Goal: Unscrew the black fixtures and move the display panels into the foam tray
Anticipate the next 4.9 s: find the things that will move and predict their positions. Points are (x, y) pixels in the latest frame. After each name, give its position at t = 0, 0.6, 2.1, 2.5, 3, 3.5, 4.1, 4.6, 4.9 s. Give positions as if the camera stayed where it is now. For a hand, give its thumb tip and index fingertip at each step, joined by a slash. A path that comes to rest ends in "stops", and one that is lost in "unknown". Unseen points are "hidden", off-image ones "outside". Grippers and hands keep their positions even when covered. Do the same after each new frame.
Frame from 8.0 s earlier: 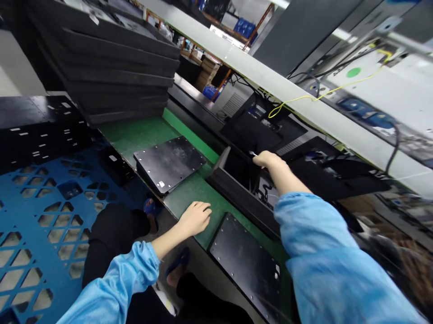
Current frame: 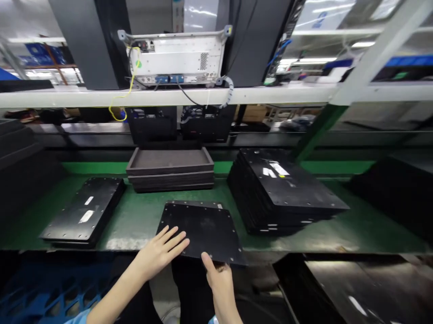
black fixture with screws: (200, 231) (199, 222) (194, 222) (195, 222) (194, 223) (194, 224) (191, 222) (195, 224) (195, 224)
thin metal hand tool: hidden (218, 277) (218, 257) (219, 256) (220, 261) stops
left hand: (172, 248)/(187, 241) (194, 208)/(191, 199) (204, 203)/(200, 201) (204, 203)/(200, 201) (205, 205)/(201, 204) (205, 205)/(201, 204) (205, 256)/(205, 220) (217, 210)/(207, 202) (216, 211)/(207, 202)
right hand: (204, 250)/(208, 246) (222, 270)/(217, 283) (217, 257)/(213, 257) (216, 255)/(213, 256) (217, 259)/(214, 263) (215, 256)/(213, 263) (216, 258)/(215, 263) stops

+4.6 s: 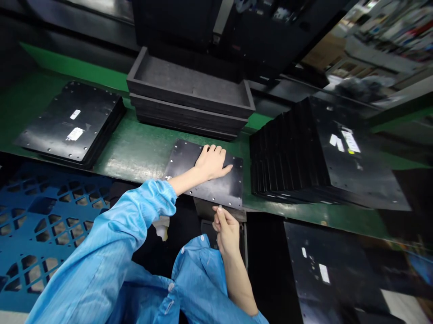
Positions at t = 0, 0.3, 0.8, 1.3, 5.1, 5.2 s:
thin metal hand tool: (219, 209) (219, 209) (220, 210) (220, 210) hidden (243, 41)
left hand: (233, 165)/(222, 153) (231, 165)/(223, 154) (230, 166)/(223, 154) (227, 187)/(228, 158) (190, 191)/(193, 174) (190, 190)/(193, 173)

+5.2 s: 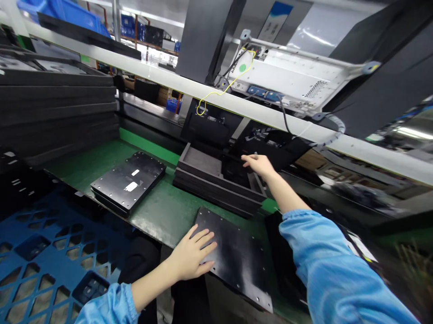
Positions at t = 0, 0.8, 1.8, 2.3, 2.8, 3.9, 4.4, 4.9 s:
black fixture with screws: (231, 255) (227, 248) (220, 270) (217, 259) (215, 240) (248, 230) stops
tall stack of black fixtures: (291, 252) (291, 252) (291, 252) (291, 252) (291, 252) (330, 264) (376, 292) outside
thin metal hand tool: (256, 157) (274, 305) (247, 320) outside hidden hidden hidden hidden
left hand: (214, 265)/(218, 245) (199, 246)/(193, 223) (194, 289)/(194, 297) (194, 250)/(187, 269) (200, 220)/(192, 225) unknown
right hand: (243, 157)/(244, 162) (264, 291)/(261, 290) unknown

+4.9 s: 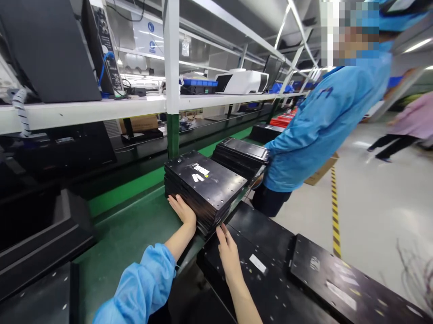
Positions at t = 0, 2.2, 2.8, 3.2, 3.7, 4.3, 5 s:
black fixture with screws: (37, 302) (132, 285) (139, 261) (143, 250) (148, 233) stops
tall stack of black fixtures: (203, 189) (217, 171) stops
left hand: (177, 199)/(169, 197) (94, 303)/(79, 286) (53, 319)/(63, 289) unknown
right hand: (217, 225)/(217, 220) (147, 315)/(162, 280) unknown

